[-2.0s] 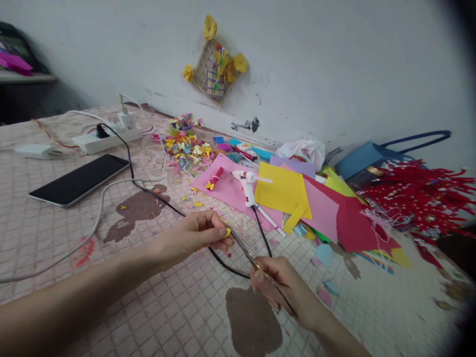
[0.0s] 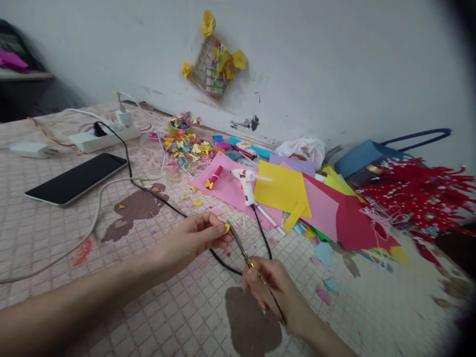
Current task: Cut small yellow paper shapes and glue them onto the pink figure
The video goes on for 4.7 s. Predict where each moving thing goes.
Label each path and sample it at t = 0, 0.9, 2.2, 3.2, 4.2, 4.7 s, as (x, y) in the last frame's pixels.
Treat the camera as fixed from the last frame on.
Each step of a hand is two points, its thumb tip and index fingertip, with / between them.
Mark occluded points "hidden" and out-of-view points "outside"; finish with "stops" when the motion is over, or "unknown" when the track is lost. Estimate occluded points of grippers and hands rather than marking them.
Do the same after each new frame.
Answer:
gold-handled scissors: (248, 262) (247, 261) (256, 253) (272, 246) (289, 225) (290, 227)
small yellow paper cutout: (226, 227) (226, 226) (197, 201) (202, 198) stops
left hand: (229, 227)/(222, 232) (229, 226)/(222, 232) (196, 201)/(196, 204) (200, 198)/(202, 198) (200, 196)/(202, 196) (202, 198)/(203, 200)
right hand: (245, 268)/(248, 291) (240, 263)/(248, 289) (256, 251)/(254, 275) (269, 244)/(278, 251) (295, 222)/(296, 222) (284, 227)/(280, 229)

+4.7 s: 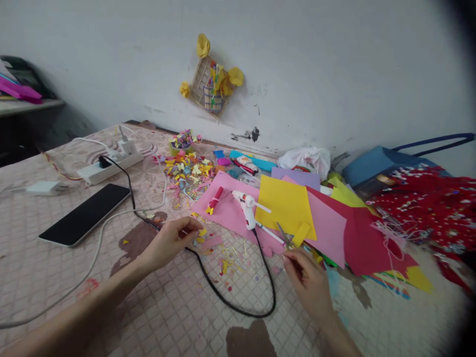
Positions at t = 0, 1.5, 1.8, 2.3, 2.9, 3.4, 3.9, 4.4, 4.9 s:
small yellow paper cutout: (202, 233) (218, 266) (222, 271) (224, 277) (224, 274) (223, 278) stops
left hand: (201, 232)/(203, 232) (215, 269)/(216, 261) (219, 277)/(220, 266) (223, 281)/(218, 284) (222, 281)/(222, 278) (223, 288)/(223, 277) (224, 287)/(226, 279) (223, 278)/(219, 281) (224, 277)/(218, 281)
right hand: (285, 260)/(281, 260) (221, 275)/(218, 268) (229, 277)/(225, 280) (233, 273)/(227, 281) (229, 281)/(226, 285) (229, 276)/(228, 282) (230, 274)/(230, 281) (235, 267)/(228, 284) (228, 278)/(229, 284)

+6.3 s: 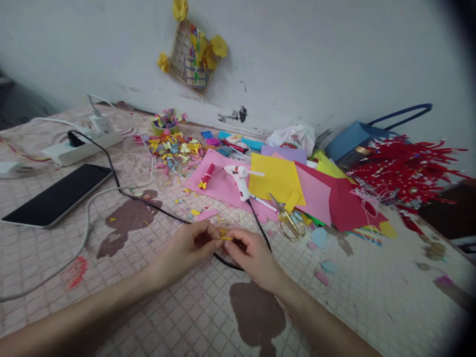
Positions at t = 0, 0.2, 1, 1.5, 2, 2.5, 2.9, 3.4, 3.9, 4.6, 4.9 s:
dark pink paper figure: (207, 176) (207, 176) (207, 176) (207, 176) (207, 176) (208, 167) (202, 253) (191, 267) (183, 258) (175, 271) (175, 271)
small yellow paper cutout: (225, 237) (223, 235) (221, 232) (221, 234) (224, 234) (231, 230) (231, 233) (223, 248) (220, 252) (220, 234) (214, 241)
small yellow paper cutout: (195, 212) (195, 212) (195, 213) (206, 221) hidden hidden hidden hidden hidden hidden hidden
left hand: (223, 243)/(221, 246) (222, 243)/(220, 245) (193, 211)/(195, 212) (200, 216)/(200, 220) (212, 191)/(211, 192) (212, 178)/(209, 169) (211, 250)/(213, 235) (198, 266)/(205, 238) (191, 255)/(195, 235) (214, 243)/(211, 251) (214, 239)/(207, 251)
right hand: (225, 242)/(227, 253) (222, 246)/(225, 257) (226, 239)/(224, 244) (226, 236)/(224, 236) (231, 233)/(232, 239) (237, 228)/(239, 235) (238, 230)/(239, 235) (228, 244)/(231, 250) (225, 248)/(227, 254) (220, 245)/(220, 252) (215, 247)/(220, 252)

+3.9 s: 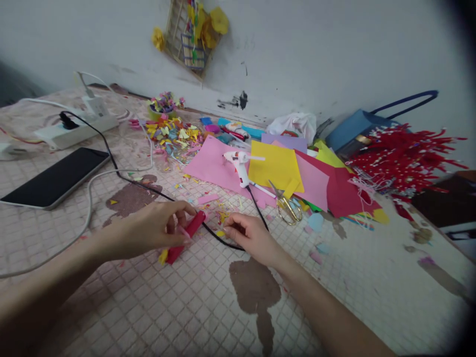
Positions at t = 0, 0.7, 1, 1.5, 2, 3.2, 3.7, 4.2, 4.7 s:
dark pink paper figure: (184, 237) (175, 240) stops
small yellow paper cutout: (220, 233) (220, 216) (214, 222) (209, 216) (213, 227) (215, 227) (216, 226) (214, 225) (214, 222)
left hand: (192, 235)/(195, 218) (214, 224)/(212, 231) (214, 220)/(207, 232) (210, 215)/(206, 219) (220, 223)/(213, 235) (218, 227)/(213, 225) (215, 226)/(215, 225) (214, 221)/(215, 224) (215, 220)/(210, 221)
right hand: (224, 230)/(226, 236) (220, 226)/(220, 233) (215, 228)/(220, 233) (215, 228)/(217, 234) (218, 225)/(221, 231) (220, 225)/(222, 229) (221, 228)/(221, 226) (221, 234)/(218, 224) (222, 238)/(217, 222)

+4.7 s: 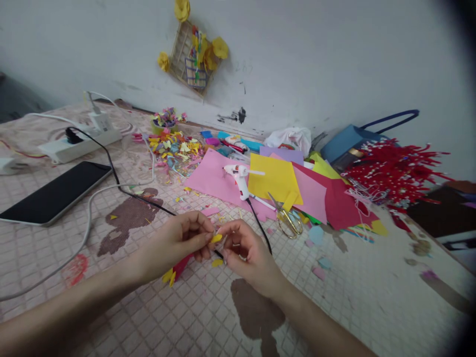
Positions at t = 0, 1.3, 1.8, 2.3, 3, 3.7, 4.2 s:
white hot glue gun: (240, 176) (240, 176) (238, 174) (255, 167) (254, 214) (230, 229) (230, 228)
small yellow paper cutout: (216, 238) (215, 235) (195, 215) (190, 209) (194, 216) stops
left hand: (218, 237)/(213, 237) (215, 232)/(209, 237) (194, 212)/(189, 218) (188, 207)/(184, 212) (194, 215)/(191, 220) stops
right hand: (225, 255)/(219, 238) (230, 234)/(229, 240) (238, 191)/(243, 187) (250, 180)/(251, 183) (251, 230)/(250, 225) (236, 241)/(240, 244) (236, 240)/(240, 244)

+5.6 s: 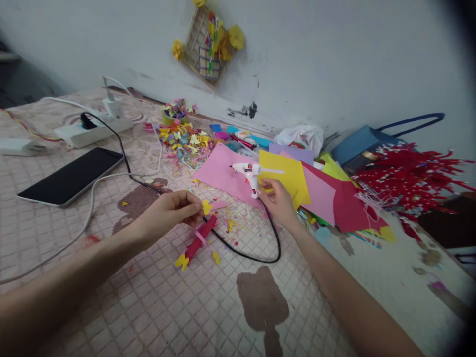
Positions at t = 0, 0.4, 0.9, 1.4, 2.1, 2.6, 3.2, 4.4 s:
small yellow paper cutout: (206, 207) (207, 210) (211, 215) (217, 217) (219, 215) (211, 222) (211, 228) (210, 226)
left hand: (205, 207)/(201, 212) (205, 210)/(202, 213) (206, 222)/(209, 225) (212, 230)/(217, 228) (204, 218)/(205, 218) (205, 217)/(206, 219) (206, 223)/(209, 221) (208, 215)/(207, 210)
right hand: (260, 192)/(262, 181) (259, 211)/(254, 203) (237, 229)/(233, 231) (217, 223)/(223, 232) (226, 220)/(227, 222) (219, 225)/(220, 227) (217, 230)/(215, 233) (228, 243)/(226, 248)

